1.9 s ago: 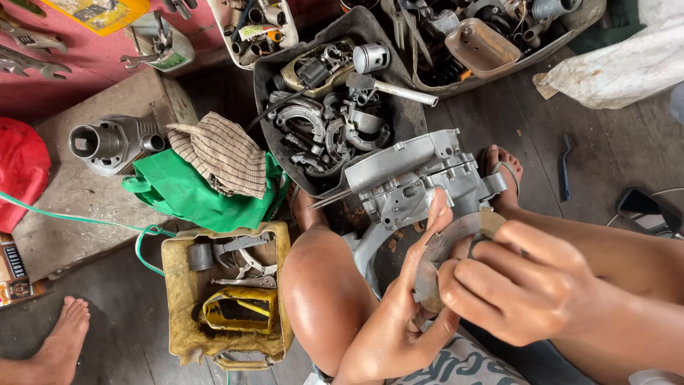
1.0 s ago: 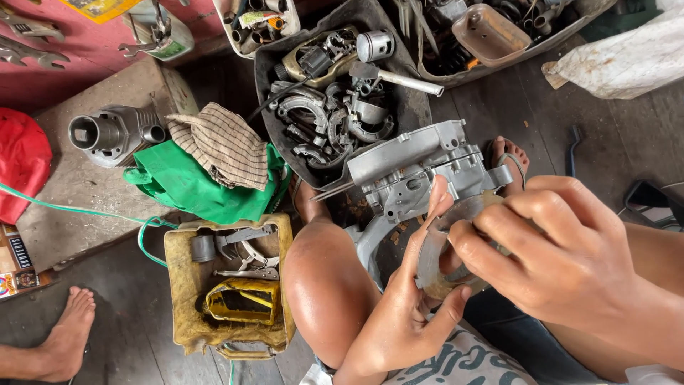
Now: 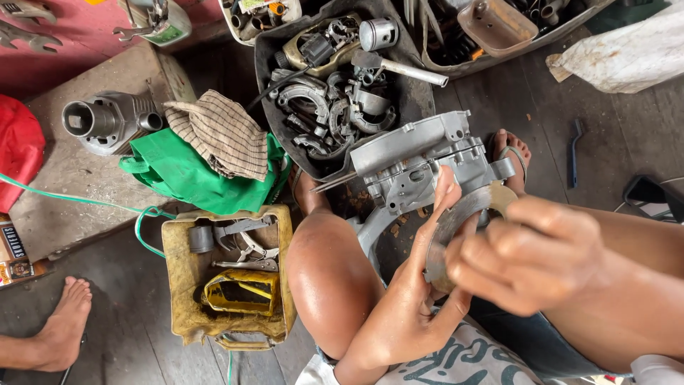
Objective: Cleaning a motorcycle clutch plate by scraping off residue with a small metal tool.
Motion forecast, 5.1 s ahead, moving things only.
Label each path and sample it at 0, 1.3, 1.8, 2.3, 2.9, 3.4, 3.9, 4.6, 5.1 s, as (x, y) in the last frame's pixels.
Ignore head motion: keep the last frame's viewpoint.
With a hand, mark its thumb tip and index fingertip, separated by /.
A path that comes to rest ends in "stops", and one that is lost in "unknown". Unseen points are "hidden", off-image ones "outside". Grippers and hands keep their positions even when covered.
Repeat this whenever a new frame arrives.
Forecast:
ring-shaped metal clutch plate: (472, 238) (482, 256) (494, 280) (474, 268) (445, 245) (439, 238) (431, 244) (428, 254) (430, 253)
small metal scraper blade: (483, 219) (546, 229) (649, 265) (581, 232) (439, 262) (418, 258) (416, 253) (416, 260) (406, 263)
left hand: (470, 289)/(459, 196) (472, 314)/(473, 219) (481, 328)/(469, 234) (466, 321)/(440, 241) (426, 283)/(412, 200) (421, 278)/(419, 196) (419, 278)/(412, 196) (410, 298)/(415, 200) (408, 305)/(419, 200)
right hand: (449, 228)/(466, 244) (543, 230)/(546, 218) (506, 141)/(504, 146) (597, 254)/(600, 237) (470, 268)/(447, 244) (443, 279)/(437, 257) (440, 269)/(430, 256) (433, 269)/(430, 260) (427, 272)/(419, 261)

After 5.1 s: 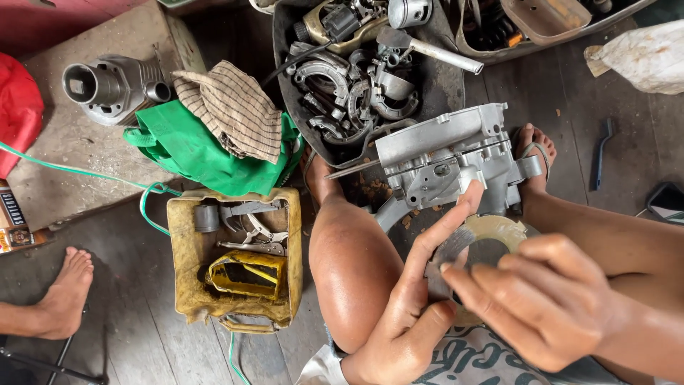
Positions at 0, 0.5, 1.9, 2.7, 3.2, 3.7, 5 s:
small metal scraper blade: (439, 268) (441, 262) (432, 262) (440, 254) (441, 251) (437, 264) (559, 287)
left hand: (446, 319)/(469, 208) (448, 313)/(469, 207) (450, 307)/(461, 204) (451, 303)/(458, 202) (453, 302)/(456, 203) (458, 304)/(462, 204) (450, 303)/(436, 220)
right hand: (462, 280)/(455, 269) (464, 266)/(461, 260) (457, 261)/(447, 257) (457, 257)/(454, 248) (455, 259)/(456, 246) (454, 263)/(451, 258) (569, 289)/(560, 283)

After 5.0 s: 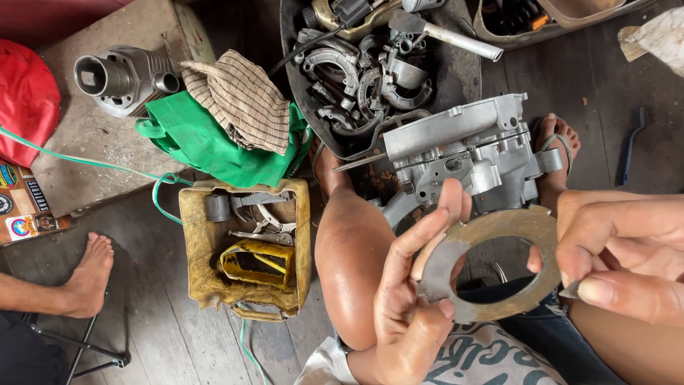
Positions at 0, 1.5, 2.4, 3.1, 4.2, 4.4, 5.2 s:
small metal scraper blade: (572, 290) (455, 273) (462, 264) (469, 268) (465, 263) (464, 284) (471, 280)
left hand: (453, 305)/(441, 217) (490, 310)/(463, 198) (485, 321)/(479, 202) (493, 319)/(486, 209) (495, 321)/(490, 203) (490, 322)/(496, 206) (490, 329)/(503, 213)
right hand: (582, 293)/(572, 286) (483, 284)/(468, 277) (480, 289)/(477, 265) (483, 282)/(478, 277) (479, 287)/(481, 272) (478, 303)/(476, 287) (487, 312)/(483, 292)

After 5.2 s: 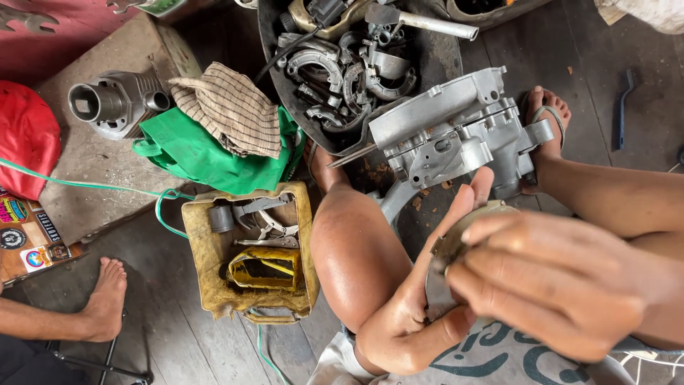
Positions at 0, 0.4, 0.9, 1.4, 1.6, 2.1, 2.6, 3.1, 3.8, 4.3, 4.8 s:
ring-shaped metal clutch plate: (472, 261) (466, 259) (471, 257) (483, 278) (490, 278) (511, 296) (544, 311) (554, 298) (580, 242) (480, 212) (476, 263)
small metal scraper blade: (448, 268) (437, 261) (445, 258) (507, 258) (633, 205) (613, 263) (631, 323) (621, 304) (639, 194) (530, 219) (460, 265)
left hand: (471, 315)/(471, 199) (468, 313)/(460, 199) (464, 319)/(465, 198) (470, 333)/(466, 212) (474, 330)/(458, 213) (465, 371)/(479, 210) outside/(533, 229) (539, 362)/(547, 240) (577, 282)/(558, 146) (470, 270)/(422, 129) (479, 312)/(458, 207)
right hand: (465, 298)/(459, 279) (453, 273)/(450, 265) (461, 267)/(455, 262) (516, 258)/(518, 253) (640, 178)/(627, 153) (618, 248)/(600, 244) (648, 327)/(628, 310) (638, 308)/(621, 303) (655, 202)/(635, 190) (548, 226)/(559, 209) (478, 296)/(471, 268)

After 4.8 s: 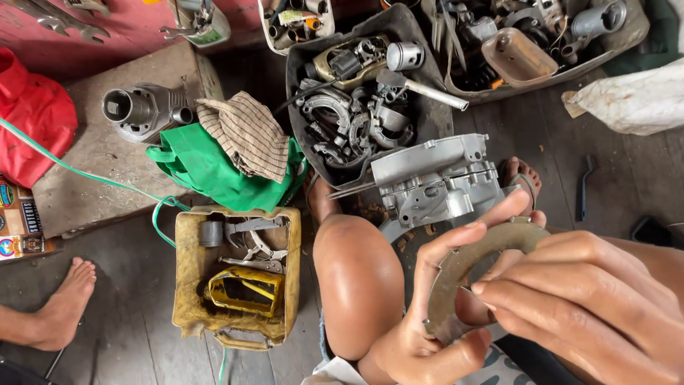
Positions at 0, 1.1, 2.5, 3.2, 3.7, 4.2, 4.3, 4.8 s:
small metal scraper blade: (469, 289) (454, 289) (462, 302) (459, 298) (461, 300) (459, 295) (452, 304) (454, 285)
left hand: (484, 335)/(477, 229) (482, 339)/(476, 246) (488, 349)/(460, 294) (479, 344)/(450, 289) (481, 345)/(452, 294) (482, 338)/(452, 288) (485, 341)/(453, 286) (477, 337)/(457, 273)
right hand: (483, 321)/(480, 290) (479, 316)/(466, 294) (470, 301)/(479, 289) (466, 297)/(469, 289) (471, 306)/(471, 292) (468, 299)/(467, 285) (462, 315)/(462, 305) (461, 279)/(468, 277)

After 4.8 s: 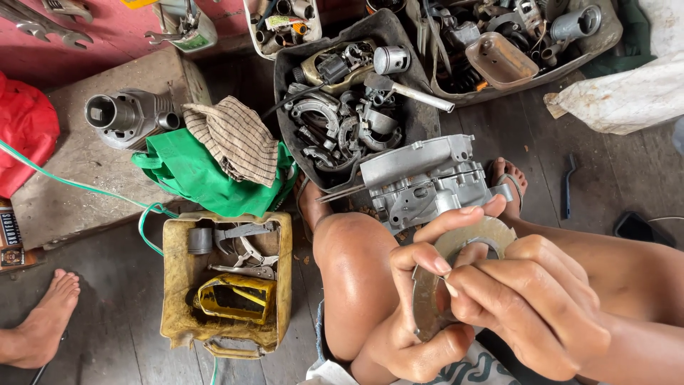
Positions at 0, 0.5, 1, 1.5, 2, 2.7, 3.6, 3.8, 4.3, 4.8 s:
left hand: (466, 331)/(444, 267) (467, 332)/(444, 272) (471, 330)/(446, 269) (474, 334)/(453, 228) (473, 334)/(459, 239) (476, 338)/(463, 242) (479, 336)/(462, 238) (470, 332)/(465, 234) (466, 328)/(455, 233) (479, 317)/(456, 236)
right hand: (449, 275)/(456, 272) (456, 272)/(458, 267) (450, 281)/(458, 271) (445, 295)/(452, 278) (447, 302)/(450, 284) (441, 289)/(450, 279) (446, 295)/(452, 280) (446, 285)/(456, 274) stops

